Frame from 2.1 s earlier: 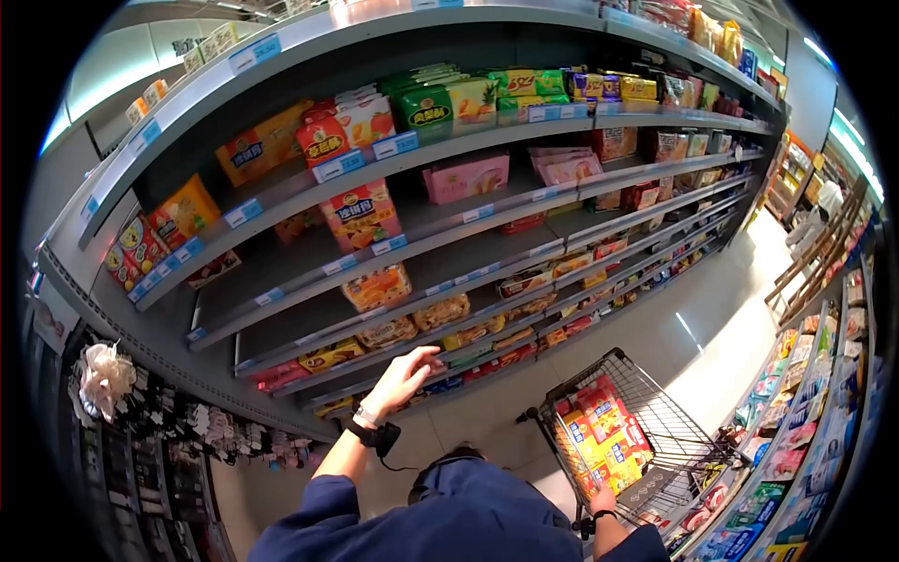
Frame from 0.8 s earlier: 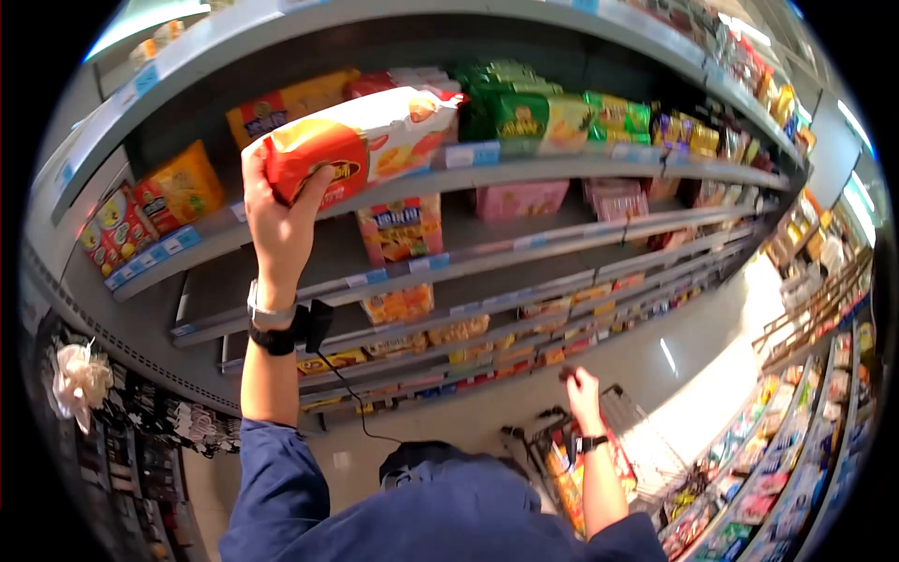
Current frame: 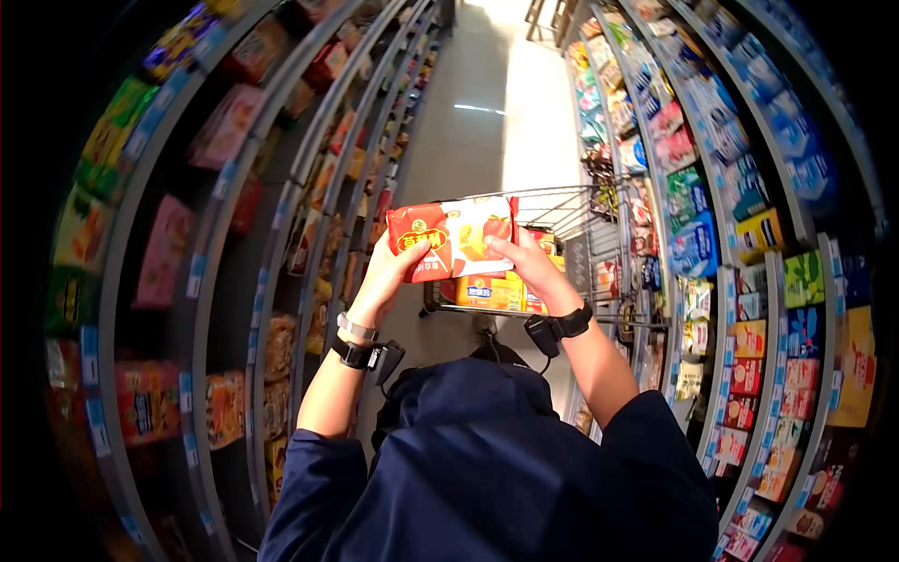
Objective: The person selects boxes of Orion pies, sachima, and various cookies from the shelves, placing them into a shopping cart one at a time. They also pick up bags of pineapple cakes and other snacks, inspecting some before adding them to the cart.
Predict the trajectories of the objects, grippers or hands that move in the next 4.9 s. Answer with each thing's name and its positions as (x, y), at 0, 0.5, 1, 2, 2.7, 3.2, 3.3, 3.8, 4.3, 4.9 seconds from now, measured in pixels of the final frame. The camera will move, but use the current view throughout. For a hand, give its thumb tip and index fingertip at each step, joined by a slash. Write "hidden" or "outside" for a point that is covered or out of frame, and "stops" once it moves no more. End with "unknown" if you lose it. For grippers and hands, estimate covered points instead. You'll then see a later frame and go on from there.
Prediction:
red and white strawberry cake pack: (452, 237) (527, 214) (535, 232) (527, 243) (536, 243) stops
green pineapple cake pack: (76, 260) (76, 260) (76, 260) (76, 260) (76, 260) (76, 260) (76, 260) (70, 269) (82, 236) (478, 151)
left hand: (424, 237)/(423, 220) (516, 217)/(505, 195) (485, 227)/(472, 219) (455, 278)/(453, 277) (368, 333)/(366, 327) (173, 407)/(166, 389) (131, 421)/(121, 402) (76, 337)/(67, 343) (77, 305)/(59, 287) (437, 151)/(436, 129)
right hand: (486, 235)/(478, 228) (561, 206)/(552, 201) (551, 223)/(552, 222) (523, 249)/(521, 243) (479, 272)/(479, 272) (335, 224)/(331, 224) (263, 205)/(259, 201) (84, 220)/(82, 189) (100, 222)/(107, 131) (536, 144)/(521, 146)

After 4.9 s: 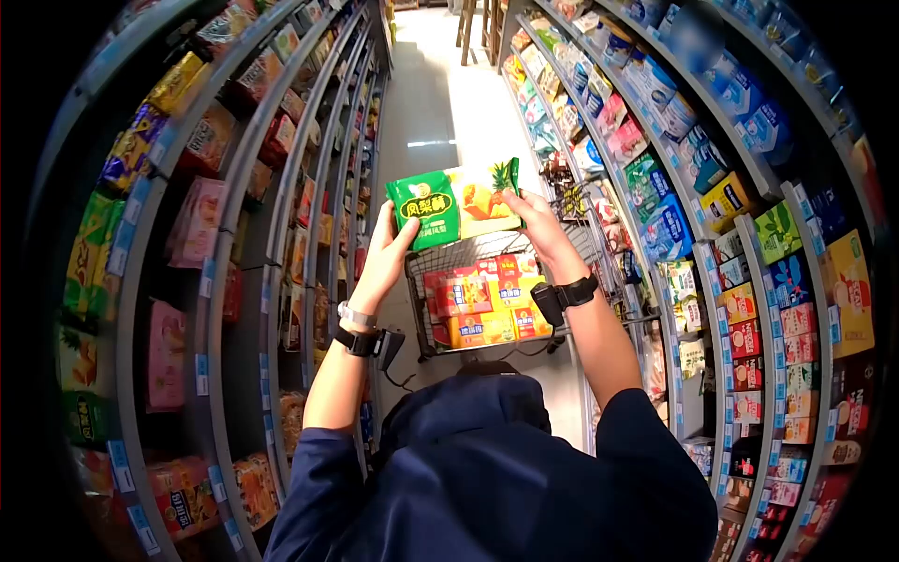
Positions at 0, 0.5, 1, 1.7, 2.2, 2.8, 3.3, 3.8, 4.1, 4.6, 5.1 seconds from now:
green pineapple cake pack: (455, 202) (489, 222) (481, 262) (475, 262) stops
red and white strawberry cake pack: (101, 492) (101, 492) (101, 492) (101, 492) (101, 492) (101, 492) (101, 492) (101, 492) (101, 492) (102, 495) (113, 508)
green pineapple cake pack: (80, 386) (80, 386) (80, 386) (80, 386) (80, 386) (80, 386) (80, 386) (80, 386) (80, 386) (85, 400) (84, 411)
left hand: (419, 212)/(412, 190) (465, 226)/(447, 210) (426, 315)/(421, 316) (441, 322)/(440, 322) (444, 326)/(445, 325) (365, 373)/(366, 365) (267, 528)/(263, 520) outside unknown
right hand: (507, 186)/(493, 189) (521, 205)/(512, 211) (499, 250)/(497, 252) (473, 261)/(474, 248) (456, 274)/(460, 256) (479, 315)/(477, 317) (400, 325)/(394, 322) (213, 463)/(195, 462) (81, 389)/(64, 372) (77, 382)/(45, 316) (76, 386)/(47, 311)

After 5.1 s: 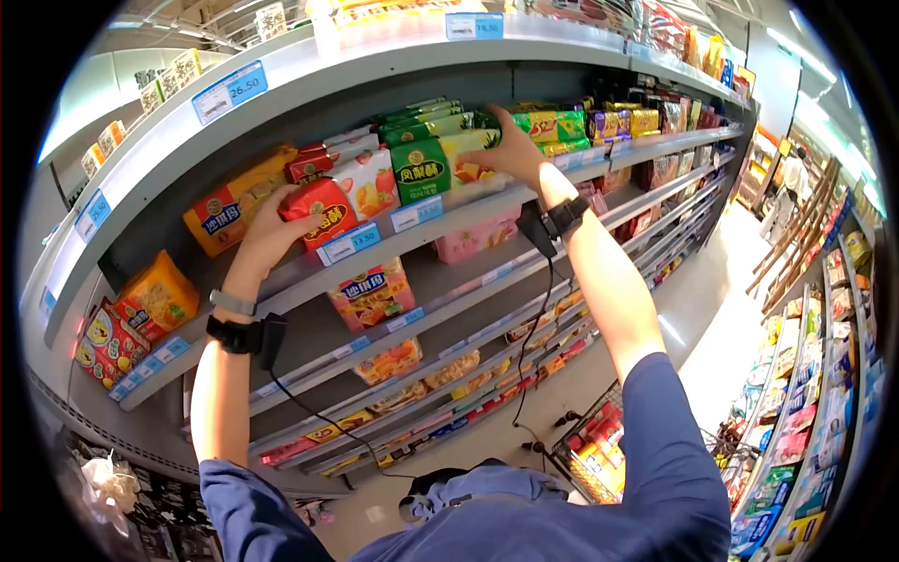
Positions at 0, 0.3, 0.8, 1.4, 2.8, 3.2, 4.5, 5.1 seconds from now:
red and white strawberry cake pack: (341, 200) (330, 176) (553, 350) (641, 448) (606, 470) (632, 476) hidden hidden
green pineapple cake pack: (444, 163) (494, 127) (708, 381) (661, 492) (654, 496) stops
left hand: (318, 213)/(304, 191) (309, 220)/(286, 193) (550, 351)/(544, 340) (652, 439)/(648, 444) (625, 468)/(619, 464) (617, 451)/(614, 453) (447, 427)/(450, 421) (375, 377)/(381, 369)
right hand: (464, 152)/(491, 104) (529, 137)/(550, 105) (716, 392)/(711, 386) (670, 497)/(666, 500) (648, 463)/(641, 461) (653, 463)/(655, 461) (596, 406)/(608, 390) (558, 129)/(555, 108)

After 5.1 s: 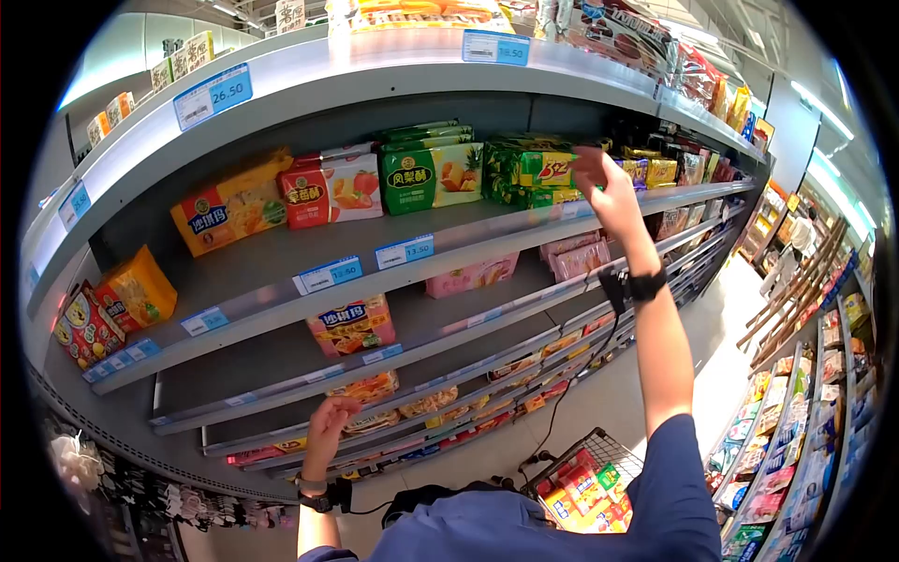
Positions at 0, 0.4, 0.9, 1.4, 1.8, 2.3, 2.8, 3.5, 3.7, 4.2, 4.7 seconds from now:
orange bag of small breads: (365, 389) (365, 389) (365, 389) (368, 388) (384, 395) (500, 449) (601, 485) (621, 518) (626, 502) (637, 511) (635, 508)
left hand: (346, 408)/(353, 401) (293, 411)/(299, 404) (301, 431)/(300, 414) (340, 391)/(333, 379) (364, 401)/(355, 381) (480, 459)/(476, 428) (595, 499)/(585, 474) (608, 530)/(605, 508) (592, 531)/(589, 508) (550, 551)/(546, 536) (556, 549)/(548, 536)
right hand: (574, 176)/(573, 152) (533, 163)/(527, 152) (455, 364)/(454, 362) (449, 397)/(444, 384) (488, 428)/(484, 418) (516, 457)/(521, 415) (615, 495)/(612, 482) (631, 525)/(634, 499) (637, 507)/(642, 497) (642, 517)/(655, 512) (622, 523)/(630, 508)

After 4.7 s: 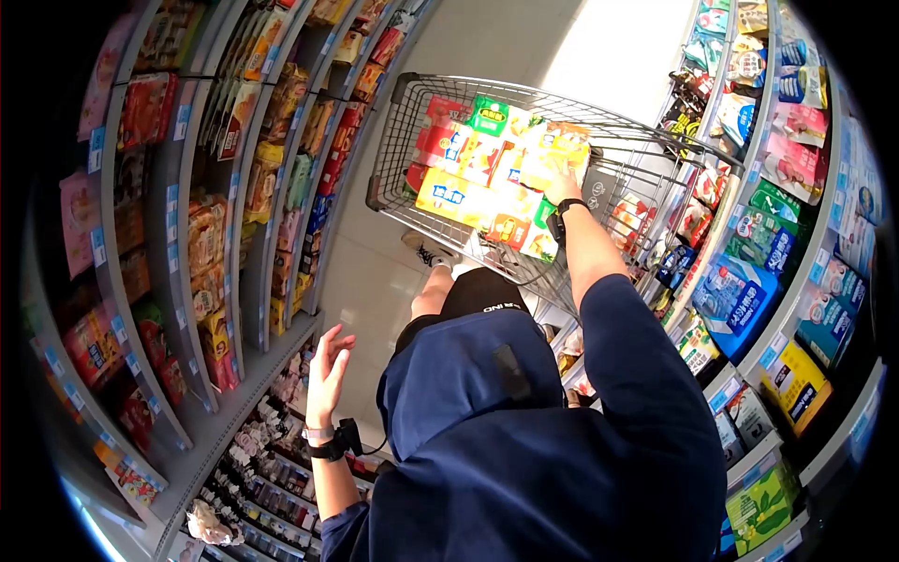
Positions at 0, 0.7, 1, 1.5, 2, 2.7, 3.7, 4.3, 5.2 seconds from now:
wire shopping cart: (527, 183) (527, 183) (535, 168) (536, 148) (566, 101) (587, 35) (580, 14) (592, 15) (592, 15)
orange bag of small breads: (555, 155) (611, 26) stops
red bag of small breads: (148, 110) (148, 110) (148, 110) (148, 110) (148, 110) (148, 110) hidden (170, 109) hidden
left hand: (347, 348)/(340, 324) (273, 304)/(269, 277) (223, 312)/(221, 290) (190, 310)/(187, 289) (196, 254)/(193, 228) (235, 90)/(237, 79) (167, 153)/(162, 160) (155, 123)/(161, 116) unknown
right hand: (549, 181)/(552, 153) (553, 181)/(553, 175) (503, 252)/(513, 251) (492, 234)/(507, 235) (514, 164)/(526, 161) (581, 82)/(586, 81) (512, 48)/(524, 29) outside unknown

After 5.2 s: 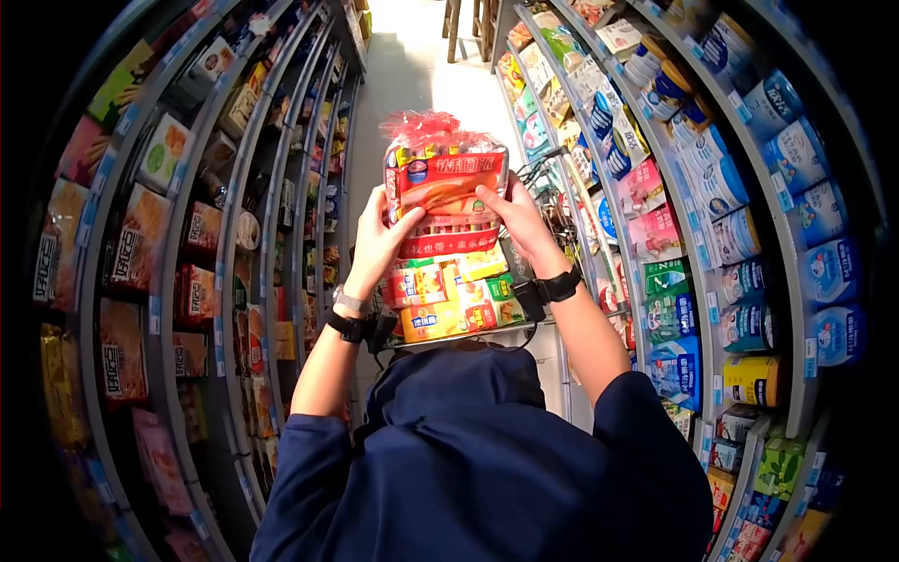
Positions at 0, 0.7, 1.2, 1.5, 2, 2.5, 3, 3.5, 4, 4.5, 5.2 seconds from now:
red bag of small breads: (445, 194) (441, 274) (436, 303) (435, 310) stops
red and orange cookie pack: (122, 351) (122, 351) (122, 351) (122, 351) (122, 351) (122, 351) (122, 351) (131, 351) (129, 375) (168, 386) (385, 191)
left hand: (418, 207)/(405, 184) (385, 298)/(374, 295) (350, 394)/(346, 397) (362, 420)/(359, 421) (348, 410)/(345, 407) (297, 407)/(295, 402) (202, 444)/(191, 439) (117, 377)/(114, 387) (125, 406)/(116, 412) (165, 441)/(138, 436) (334, 211)/(324, 186)
right hand: (478, 183)/(479, 168) (453, 261)/(455, 257) (443, 300)/(448, 280) (438, 310)/(429, 298) (433, 300)/(431, 299) (431, 273)/(428, 274) (298, 305)/(299, 303) (296, 327)/(297, 324) (337, 303)/(337, 301) (276, 334)/(254, 278) (430, 190)/(431, 175)

